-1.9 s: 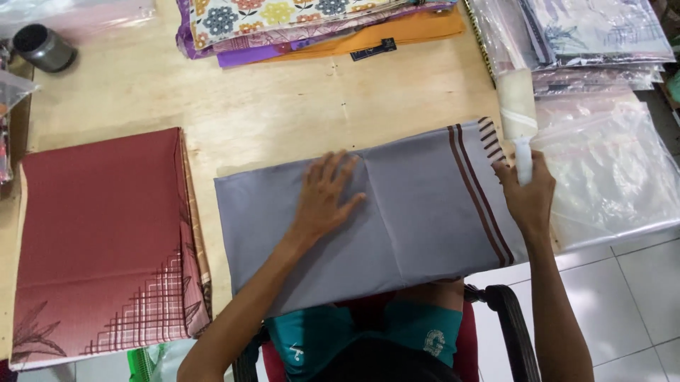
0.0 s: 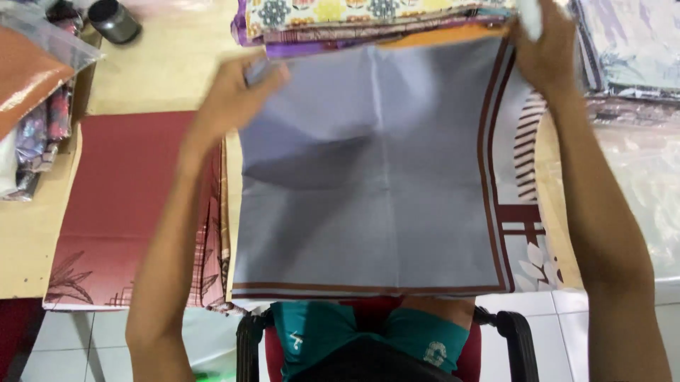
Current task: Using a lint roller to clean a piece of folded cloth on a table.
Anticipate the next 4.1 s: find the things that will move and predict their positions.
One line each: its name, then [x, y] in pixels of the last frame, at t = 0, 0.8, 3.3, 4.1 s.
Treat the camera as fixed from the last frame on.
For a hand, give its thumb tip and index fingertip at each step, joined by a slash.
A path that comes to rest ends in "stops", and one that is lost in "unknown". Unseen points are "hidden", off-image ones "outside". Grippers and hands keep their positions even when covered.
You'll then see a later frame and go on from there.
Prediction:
gray cloth with brown striped border: [388, 175] [399, 203] [425, 228] [388, 200]
lint roller with white handle: [529, 16] [446, 192] hidden [473, 62]
left hand: [289, 69]/[284, 79] [434, 265]/[454, 245] [272, 184]/[267, 186] [294, 103]/[282, 113]
right hand: [505, 21]/[517, 27] [440, 237]/[437, 252] unknown

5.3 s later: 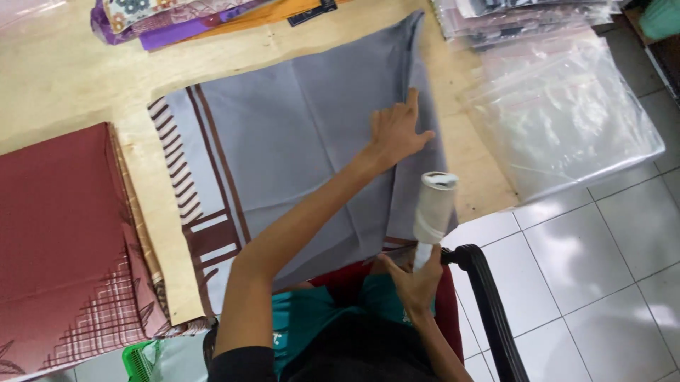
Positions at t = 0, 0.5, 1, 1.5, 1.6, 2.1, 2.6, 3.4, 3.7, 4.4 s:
gray cloth with brown striped border: [308, 159] [316, 159] [313, 159] [316, 163] [317, 164] [322, 165] [326, 164] [341, 170] [345, 169] [322, 151]
lint roller with white handle: [432, 220] [486, 204] [510, 194] [570, 189] [585, 189] [617, 195] [554, 207] [366, 22] [369, 9] outside
left hand: [431, 129]/[413, 86] [477, 127]/[479, 97] [450, 150]/[428, 148] [489, 185]/[499, 155] [492, 196]/[501, 159] [515, 210]/[517, 171] [505, 183]/[507, 162] [196, 97]/[187, 95] [180, 90]/[178, 87] [187, 72]/[153, 34]
right hand: [382, 253]/[421, 238] [409, 235]/[446, 239] [445, 221]/[467, 231] [498, 219]/[518, 228] [511, 219]/[530, 229] [540, 227]/[552, 237] [502, 233]/[508, 240] [404, 41]/[388, 25] [404, 30]/[396, 25] outside

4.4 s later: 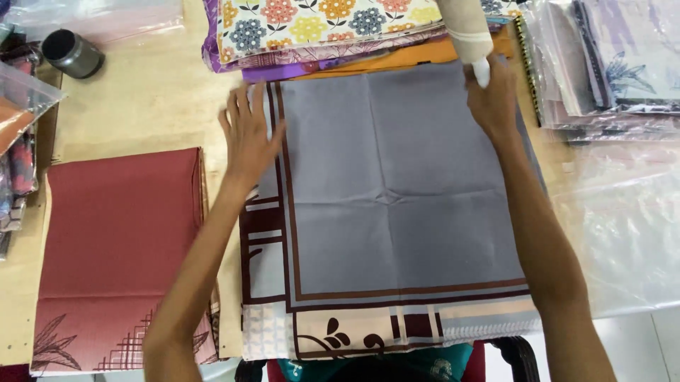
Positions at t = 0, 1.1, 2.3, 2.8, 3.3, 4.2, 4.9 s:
lint roller with white handle: [470, 34] [466, 306] [568, 314] [617, 353] [635, 329] [652, 322] [635, 343]
left hand: [281, 119]/[262, 83] [411, 321]/[396, 276] [453, 337]/[424, 271] [447, 335]/[425, 272] [263, 330]/[214, 321] [247, 351]/[233, 352] [267, 357]/[249, 350]
right hand: [470, 68]/[476, 73] [475, 350]/[484, 340] [549, 354]/[563, 345] [556, 361]/[582, 360] [572, 325]/[573, 326] [588, 328]/[584, 345] [590, 366]/[574, 348]

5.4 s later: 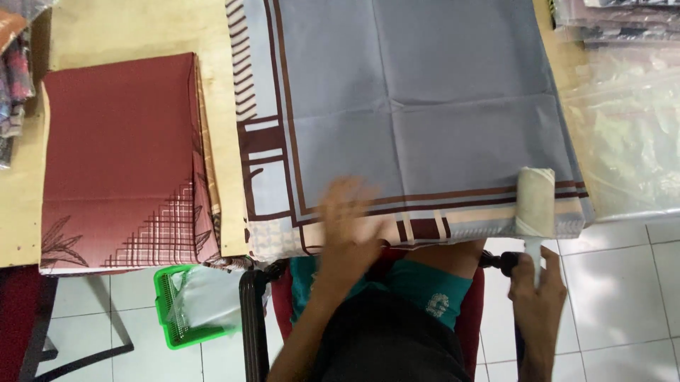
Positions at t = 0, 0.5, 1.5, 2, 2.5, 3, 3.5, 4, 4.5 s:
gray cloth with brown striped border: [398, 117] [398, 117] [382, 115] [389, 112] [390, 113] [391, 113] stops
lint roller with white handle: [534, 218] [580, 216] [628, 215] [665, 217] [666, 219] [660, 220] [542, 235] [569, 239] [484, 226]
left hand: [378, 225]/[368, 193] [453, 232]/[438, 170] [522, 119]/[557, 119] [549, 97]/[556, 101] [539, 79]/[545, 84] [542, 74]/[567, 71] [523, 213]/[551, 156] [444, 253]/[489, 218] [381, 251]/[381, 196]
right hand: [524, 259]/[523, 253] [561, 251]/[572, 245] [570, 224]/[569, 226] [598, 229]/[592, 237] [602, 230]/[597, 237] [600, 231]/[593, 235] [530, 264]/[523, 258] [551, 268]/[535, 274] [491, 265]/[489, 259]

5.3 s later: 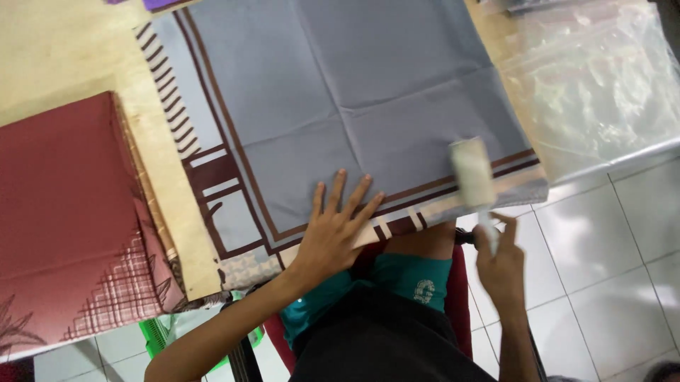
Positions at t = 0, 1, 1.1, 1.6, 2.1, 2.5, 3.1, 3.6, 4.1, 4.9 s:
lint roller with white handle: [476, 188] [438, 136] [480, 115] [510, 118] [417, 215] [506, 184] [468, 230] [515, 211] [478, 222] [526, 223]
left hand: [361, 237]/[384, 193] [393, 162]/[373, 92] [394, 161]/[373, 92] [394, 161]/[372, 91] [409, 245]/[389, 161] [401, 245]/[388, 173] [395, 243]/[391, 175] [384, 236]/[405, 182] [396, 232]/[405, 185] [395, 238]/[404, 182]
right hand: [477, 231]/[486, 219] [454, 173]/[460, 158] [484, 157]/[494, 143] [502, 153]/[516, 141] [432, 256]/[436, 242] [498, 230]/[508, 219] [453, 260]/[453, 256] [475, 231]/[475, 220] [461, 235]/[467, 224] [498, 248]/[486, 231]

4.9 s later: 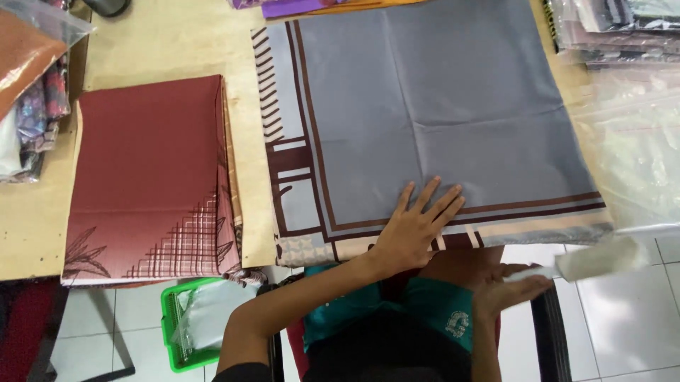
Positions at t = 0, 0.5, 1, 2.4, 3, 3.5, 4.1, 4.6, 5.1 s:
lint roller with white handle: [582, 263] [369, 190] [325, 249] [326, 270] [441, 262] [386, 271] [392, 272] [492, 277] [546, 256]
left hand: [442, 254]/[464, 199] [312, 112]/[324, 94] [312, 124]/[323, 102] [295, 262]/[296, 272] [294, 272]/[282, 296] [353, 255]/[373, 215] [346, 254]/[370, 217] [348, 252]/[369, 217] [352, 255]/[375, 217]
right hand: [550, 283]/[536, 267] [406, 214]/[403, 197] [364, 252]/[348, 236] [333, 277]/[334, 284] [411, 286]/[412, 279] [403, 271]/[403, 269] [393, 267]/[392, 276] [459, 273]/[471, 264] [498, 260]/[511, 256]

